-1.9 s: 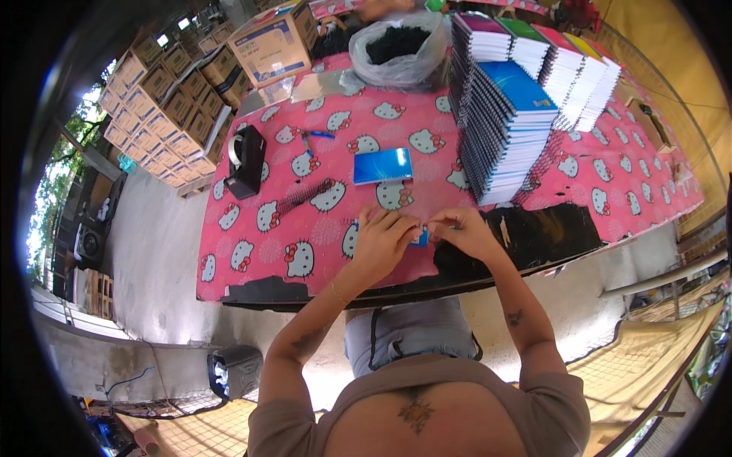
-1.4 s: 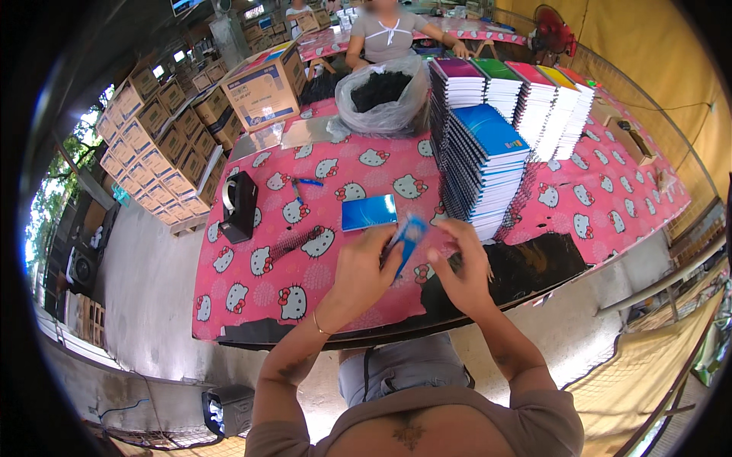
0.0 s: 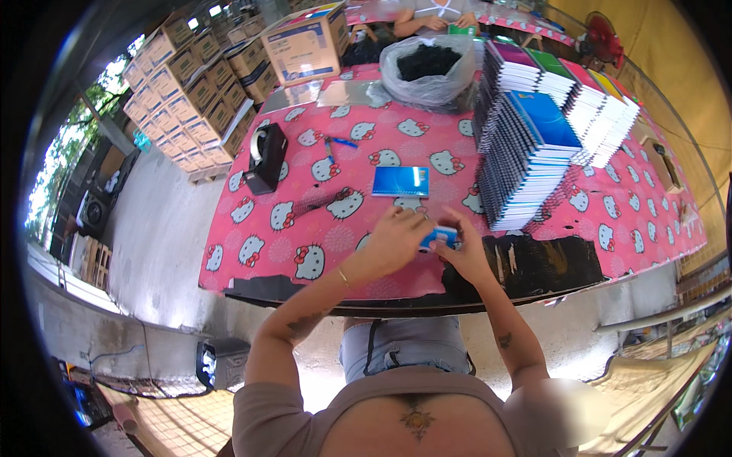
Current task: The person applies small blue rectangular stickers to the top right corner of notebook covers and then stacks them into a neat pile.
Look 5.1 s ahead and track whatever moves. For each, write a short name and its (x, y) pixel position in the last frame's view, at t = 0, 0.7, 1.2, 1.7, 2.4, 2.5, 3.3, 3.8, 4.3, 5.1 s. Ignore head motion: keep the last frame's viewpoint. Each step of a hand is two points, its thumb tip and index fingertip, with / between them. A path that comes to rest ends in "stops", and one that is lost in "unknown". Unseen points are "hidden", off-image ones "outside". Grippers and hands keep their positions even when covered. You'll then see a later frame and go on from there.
small blue notebook: (432, 238) (415, 245) (415, 246) (418, 254) (417, 254) (418, 251) (409, 249) (409, 255) (405, 249) (409, 255)
black spiral binding coil: hidden (322, 200) (356, 239) (369, 238) (369, 226) (374, 225) (384, 234) (394, 241) (392, 236) (425, 252)
left hand: (418, 234)/(430, 217) (335, 198)/(332, 190) (370, 241)/(372, 231) (391, 249)/(389, 224) (406, 251)/(380, 203) (412, 289)/(394, 242) (429, 285)/(416, 239) (431, 289)/(417, 246) (437, 281)/(427, 239) (429, 258)/(428, 248)
right hand: (435, 244)/(443, 214) (426, 250)/(422, 235) (425, 253)/(420, 240) (429, 257)/(424, 246) (417, 253)/(414, 243) (422, 248)/(419, 237) (417, 255)/(411, 243) (415, 264)/(410, 251) (417, 260)/(413, 245) (440, 258)/(437, 248)

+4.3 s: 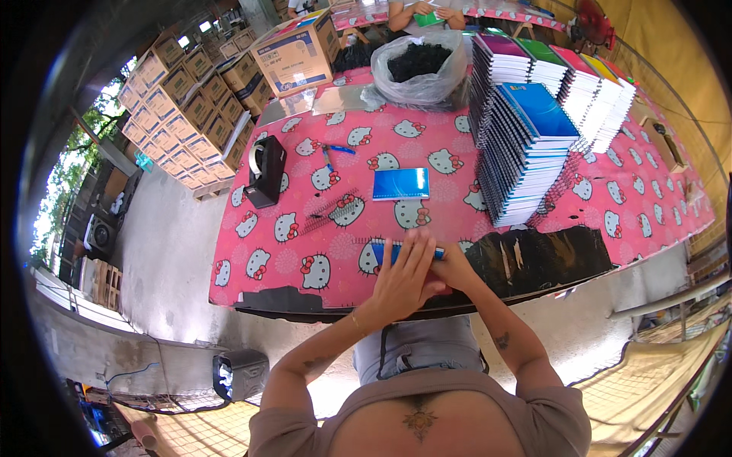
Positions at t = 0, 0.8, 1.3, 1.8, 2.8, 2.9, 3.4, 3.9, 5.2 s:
small blue notebook: (408, 252) (412, 259) (416, 260) (419, 262) (542, 67) (540, 102) stops
small blue notebook: (401, 183) (401, 183) (401, 183) (401, 183) (401, 183) (401, 183) (395, 183) (439, 246) (425, 248)
black spiral binding coil: (395, 241) (429, 255) (427, 257) (429, 255) (505, 69) (512, 103) hidden hidden hidden
left hand: (443, 283)/(430, 241) (434, 260)/(431, 250) (431, 265)/(426, 251) (424, 264)/(426, 251) (515, 94)/(529, 82) (513, 119)/(532, 109) (394, 202)/(403, 188) (417, 241)/(430, 223) (382, 244)/(382, 237)
right hand: (422, 262)/(417, 248) (445, 259)/(441, 249) (444, 258)/(441, 256) (439, 254)/(446, 248) (567, 138)/(577, 115) (562, 137)/(568, 115) (569, 223)/(573, 207) (441, 248)/(447, 228) (433, 252)/(432, 241)

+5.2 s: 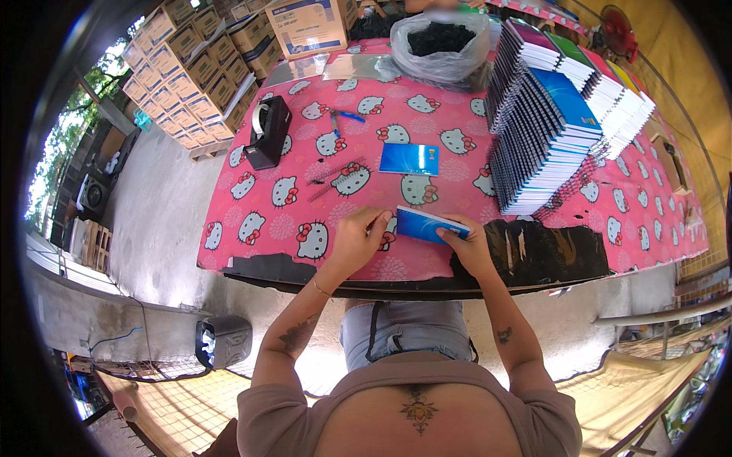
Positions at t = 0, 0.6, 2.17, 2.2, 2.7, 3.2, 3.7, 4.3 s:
small blue notebook: (431, 226) (430, 227) (429, 236) (429, 235) (433, 239) (430, 235) (423, 235) (427, 246)
black spiral binding coil: (372, 219) (372, 211) (379, 207) (379, 208) (389, 199) (398, 202) (402, 211) (419, 235)
left hand: (387, 217)/(387, 210) (390, 207)/(387, 212) (409, 227)/(402, 198) (411, 227)/(401, 193) (422, 270)/(406, 225) (436, 275)/(422, 225) (439, 271)/(423, 222) (436, 258)/(430, 227)
right hand: (438, 232)/(438, 220) (440, 231)/(439, 220) (438, 237)/(437, 224) (437, 236)/(437, 224) (438, 235)/(440, 223) (434, 240)/(433, 228) (429, 240)/(426, 224) (428, 253)/(425, 245)

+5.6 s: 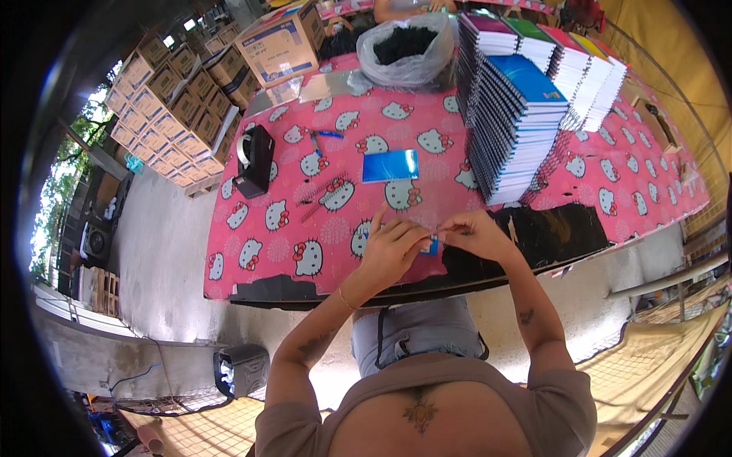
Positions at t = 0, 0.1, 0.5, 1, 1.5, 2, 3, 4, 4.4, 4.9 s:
small blue notebook: (416, 242) (417, 244) (440, 201) (529, 74) stops
small blue notebook: (390, 166) (390, 166) (390, 166) (390, 166) (400, 178) (413, 250) (419, 236) (418, 240) stops
black spiral binding coil: (426, 234) (423, 233) (436, 201) (508, 78) hidden hidden hidden hidden hidden hidden
black spiral binding coil: hidden hidden hidden hidden hidden hidden (318, 198) (364, 233) (370, 236) (361, 221)
left hand: (426, 242)/(426, 231) (426, 242)/(424, 228) (440, 209)/(439, 189) (400, 153)/(403, 145) (407, 200)/(398, 168) (400, 262)/(398, 241) (334, 201)/(328, 193) (373, 233)/(371, 224) (389, 241)/(386, 230) (409, 259)/(383, 218)
right hand: (443, 237)/(439, 233) (442, 239)/(443, 233) (455, 225)/(463, 189) (546, 77)/(542, 65) (488, 169)/(487, 137) (437, 260)/(429, 238) (426, 242)/(425, 231) (426, 246)/(425, 235) (428, 251)/(424, 239) (422, 246)/(422, 233)

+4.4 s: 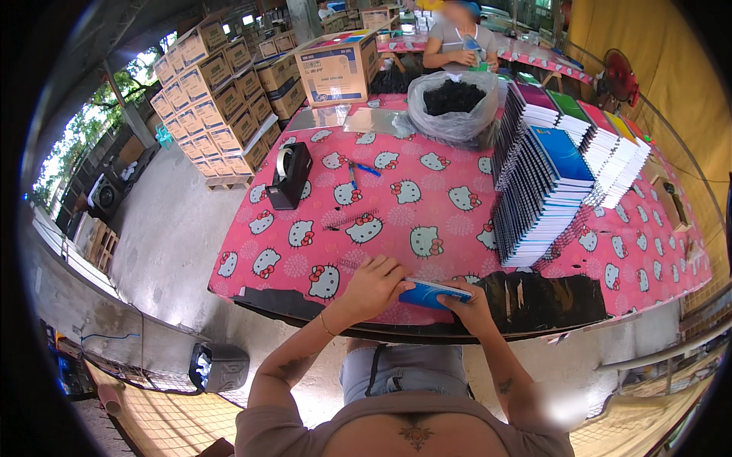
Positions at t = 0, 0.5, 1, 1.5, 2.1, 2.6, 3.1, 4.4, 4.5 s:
black spiral binding coil: (390, 275) (385, 260) (396, 260) (405, 267) (414, 273) (432, 290) (433, 293) stops
left hand: (406, 284)/(406, 273) (421, 304)/(407, 261) (435, 325)/(426, 276) (443, 329)/(435, 283) (446, 322)/(445, 287) (442, 322)/(438, 280) (443, 317)/(442, 284) (435, 302)/(437, 286) (435, 300)/(438, 285)

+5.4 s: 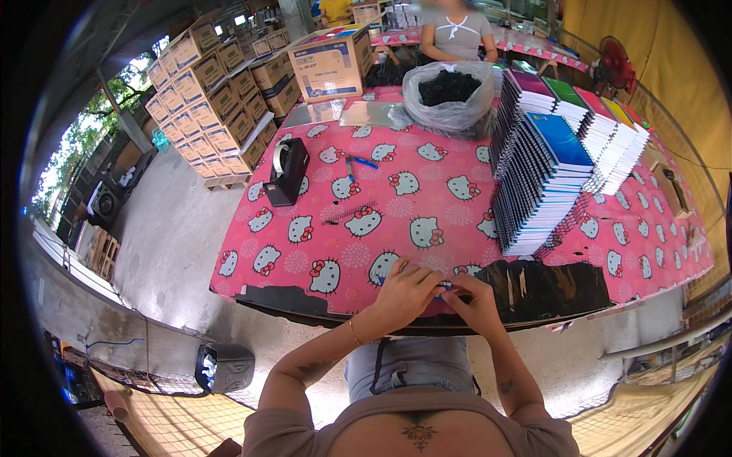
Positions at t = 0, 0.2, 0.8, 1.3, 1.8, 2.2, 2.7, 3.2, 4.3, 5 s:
small blue notebook: (421, 288) (420, 288) (425, 293) (425, 288) (429, 286) (530, 154) (557, 137) (559, 138) (551, 144) (527, 139)
stack of blue spiral notebooks: (539, 189) (539, 189) (539, 189) (539, 189) (539, 189) (539, 189) (539, 189) (540, 190) (535, 191) (512, 183)
left hand: (439, 290)/(442, 279) (438, 290)/(441, 278) (435, 296)/(438, 285) (428, 292)/(439, 279) (429, 289)/(441, 275) (496, 155)/(512, 139) (535, 150)/(552, 138) (540, 109)/(515, 112) (495, 204)/(484, 211) (477, 214)/(461, 224)
right hand: (447, 293)/(447, 283) (449, 289)/(449, 278) (455, 291)/(452, 289) (453, 282)/(455, 276) (449, 289)/(453, 275) (587, 196)/(601, 173) (586, 160)/(583, 144) (602, 127)/(564, 124) (547, 210)/(527, 214) unknown

